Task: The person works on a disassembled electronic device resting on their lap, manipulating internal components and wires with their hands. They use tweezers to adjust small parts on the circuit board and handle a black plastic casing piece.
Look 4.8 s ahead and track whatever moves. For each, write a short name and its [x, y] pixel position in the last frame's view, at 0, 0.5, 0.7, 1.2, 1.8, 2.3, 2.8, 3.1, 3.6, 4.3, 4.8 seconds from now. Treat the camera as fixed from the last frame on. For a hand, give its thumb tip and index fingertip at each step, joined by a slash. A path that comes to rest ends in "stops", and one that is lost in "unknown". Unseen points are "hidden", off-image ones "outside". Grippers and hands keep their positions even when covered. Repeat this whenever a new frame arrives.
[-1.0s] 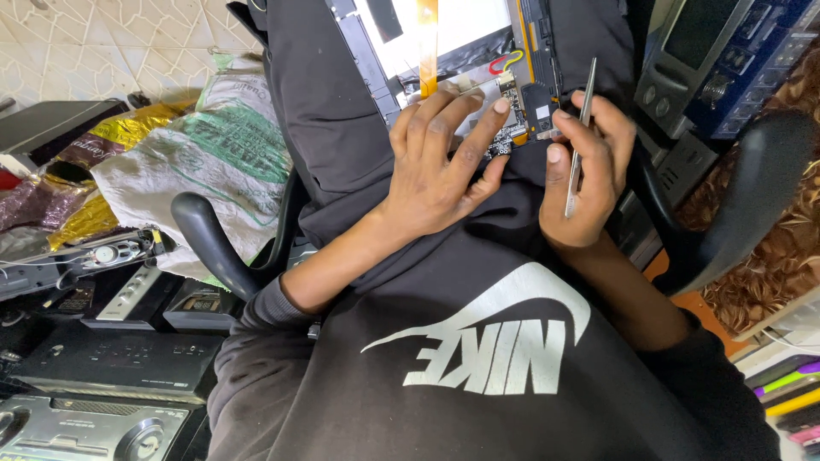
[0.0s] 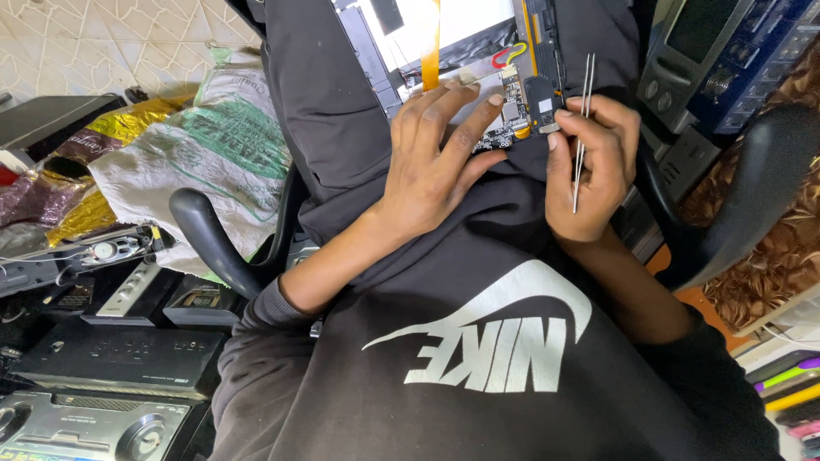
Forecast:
metal tweezers: [583, 133] [584, 133] [583, 134] [582, 134] [576, 128] [567, 176] [574, 169] [581, 162] stops
right hand: [560, 133]/[559, 116] [562, 132]/[559, 116] [560, 136]/[559, 118] [556, 136]/[560, 116] [528, 132]/[553, 113] [567, 178]/[570, 157] [578, 164]/[575, 154] [589, 152]/[581, 144] [582, 153]/[577, 149] [591, 153]/[584, 146] [570, 169]/[581, 146]

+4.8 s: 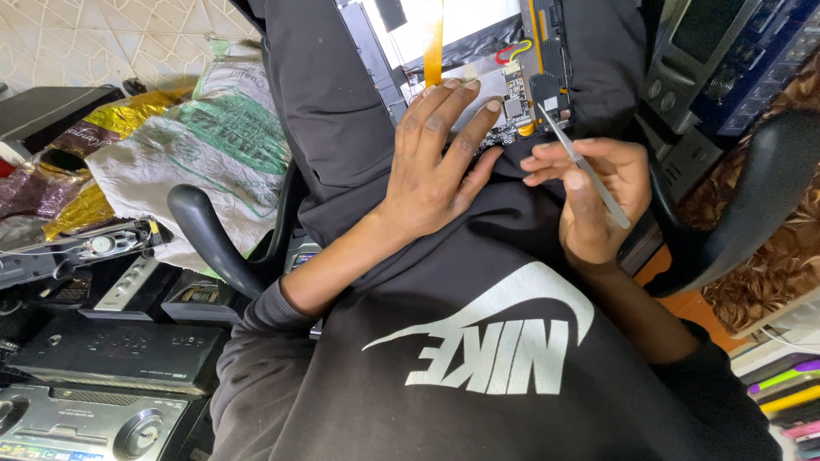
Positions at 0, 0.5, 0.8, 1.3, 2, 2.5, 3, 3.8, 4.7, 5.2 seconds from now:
metal tweezers: [582, 164] [584, 162] [584, 157] [588, 157] [582, 158] [580, 162] [555, 171] [549, 176] [535, 177] [588, 164]
right hand: [573, 171]/[585, 148] [586, 159]/[582, 143] [580, 157]/[581, 140] [586, 157]/[586, 146] [583, 158]/[580, 142] [583, 159]/[579, 145] [546, 177]/[552, 156] [539, 179]/[534, 166] [526, 180]/[516, 171] [572, 169]/[582, 158]

